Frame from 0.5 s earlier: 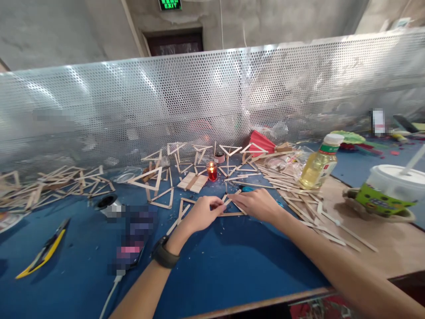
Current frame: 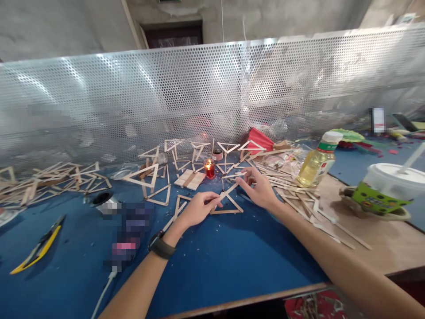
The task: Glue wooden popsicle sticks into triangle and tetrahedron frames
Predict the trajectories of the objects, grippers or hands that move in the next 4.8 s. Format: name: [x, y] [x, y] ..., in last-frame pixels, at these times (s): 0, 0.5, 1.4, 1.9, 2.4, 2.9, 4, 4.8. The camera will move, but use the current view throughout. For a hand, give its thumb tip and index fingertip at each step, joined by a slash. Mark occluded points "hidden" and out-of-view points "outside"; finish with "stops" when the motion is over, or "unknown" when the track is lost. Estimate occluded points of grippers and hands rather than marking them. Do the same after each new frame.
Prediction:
popsicle stick triangle: [183, 205] [183, 205] [194, 198] [173, 170] [228, 245] [236, 224] [222, 228] [221, 214]
popsicle stick triangle: [227, 206] [227, 206] [227, 206] [227, 206] [227, 206] [227, 206] [219, 210] [212, 204]
single wooden popsicle stick: [228, 191] [229, 191] [234, 190] [234, 190] [235, 192] [238, 187] [229, 194] [224, 192]
left hand: [222, 198]/[223, 205] [220, 202]/[224, 204] [178, 201]/[186, 202] [164, 173]/[172, 171] [226, 227]/[225, 229] [227, 206]/[220, 214] [218, 214]/[212, 219] [214, 204]/[211, 207]
right hand: [238, 179]/[240, 175] [228, 194]/[232, 202] [231, 188]/[235, 195] [231, 189]/[235, 196] [234, 193]/[238, 199] [237, 187]/[243, 192] [230, 194]/[232, 199] [225, 196]/[227, 199]

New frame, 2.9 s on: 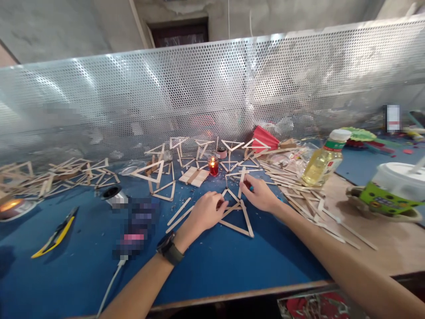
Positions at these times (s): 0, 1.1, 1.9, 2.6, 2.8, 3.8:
popsicle stick triangle: [238, 220] [224, 223] [224, 209] [221, 204] stops
popsicle stick triangle: [228, 201] [222, 206] [215, 200] stops
single wooden popsicle stick: [241, 184] [232, 191] [227, 188] stops
left hand: [230, 202]/[223, 210] [221, 210]/[215, 214] [217, 200]/[214, 203] [217, 213]/[220, 214] [219, 213]/[223, 213] [230, 216]/[230, 219]
right hand: [241, 184]/[246, 189] [233, 190]/[235, 195] [228, 192]/[230, 196] [229, 198]/[228, 199] [229, 197]/[229, 198] [223, 200]/[225, 202]

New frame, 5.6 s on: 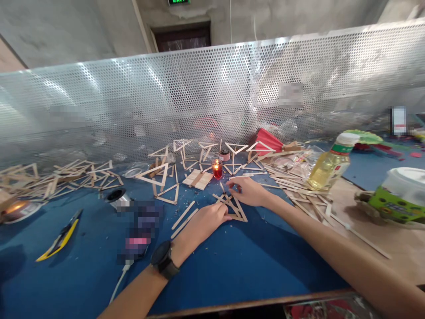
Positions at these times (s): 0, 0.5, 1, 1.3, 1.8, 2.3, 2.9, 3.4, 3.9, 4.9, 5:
popsicle stick triangle: [236, 209] [235, 206] [233, 206] [236, 210] [235, 206] [229, 207] [229, 207] [224, 208] stops
single wooden popsicle stick: [223, 190] hidden hidden hidden hidden [216, 202] [219, 197] [213, 196] stops
left hand: [231, 219]/[225, 218] [236, 217]/[229, 217] [236, 214]/[232, 215] [238, 217]/[235, 219] [237, 217]/[235, 211] [218, 206]/[213, 206] [222, 200]/[223, 202] [216, 189]/[217, 200] [217, 193]/[218, 204] [218, 196]/[217, 206] [219, 197]/[216, 208]
right hand: [232, 190]/[227, 186] [231, 189]/[219, 182] [232, 190]/[219, 182] [233, 190]/[219, 182] [234, 190]/[220, 181] [232, 205]/[235, 205] [227, 202]/[228, 205] [232, 189]/[222, 177] [232, 191]/[219, 182] [232, 190]/[219, 181] [235, 187]/[225, 179]

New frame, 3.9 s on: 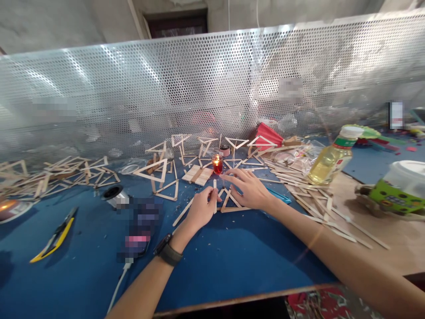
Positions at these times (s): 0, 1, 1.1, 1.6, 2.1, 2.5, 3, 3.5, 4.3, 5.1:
single wooden popsicle stick: [215, 192] [216, 191] [216, 191] [211, 190] [207, 187] stops
translucent glue stick: hidden hidden hidden hidden hidden hidden hidden hidden [250, 175] [219, 151]
left hand: [218, 189]/[219, 199] [220, 192]/[219, 202] [220, 193]/[218, 203] [212, 194]/[211, 200] [209, 189]/[211, 196] [201, 190]/[206, 187] [218, 201]/[210, 201] [218, 203]/[209, 210] [217, 201]/[211, 208] [216, 201]/[211, 206]
right hand: [233, 186]/[221, 178] [234, 186]/[221, 177] [237, 183]/[226, 175] [234, 196]/[241, 199] [236, 186]/[246, 194] [253, 175]/[264, 182] [258, 195]/[265, 199] [267, 193]/[262, 195] [254, 173]/[253, 178] [221, 151]/[219, 154]

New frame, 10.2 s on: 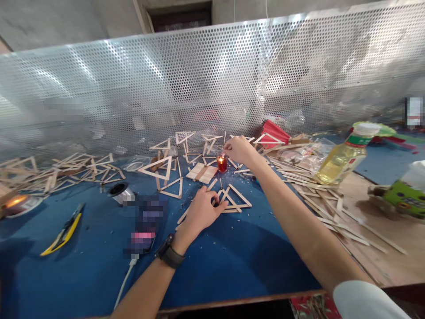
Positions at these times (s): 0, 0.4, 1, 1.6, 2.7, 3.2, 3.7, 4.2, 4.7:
translucent glue stick: [224, 151] [224, 151] [223, 151] [223, 151] [227, 145] [246, 164] [243, 185] stops
left hand: [226, 202]/[217, 207] [224, 201]/[217, 207] [223, 201]/[217, 208] [223, 201]/[217, 206] [222, 202]/[218, 205] [226, 201]/[220, 203] [223, 196]/[218, 198] [228, 202]/[218, 202] [226, 198]/[217, 208]
right hand: [226, 151]/[224, 153] [226, 151]/[224, 152] [224, 152]/[223, 153] [223, 152]/[222, 153] [231, 141]/[230, 144] [252, 167]/[249, 166] [243, 174]/[248, 185] [241, 176]/[245, 186] [241, 178]/[245, 185]

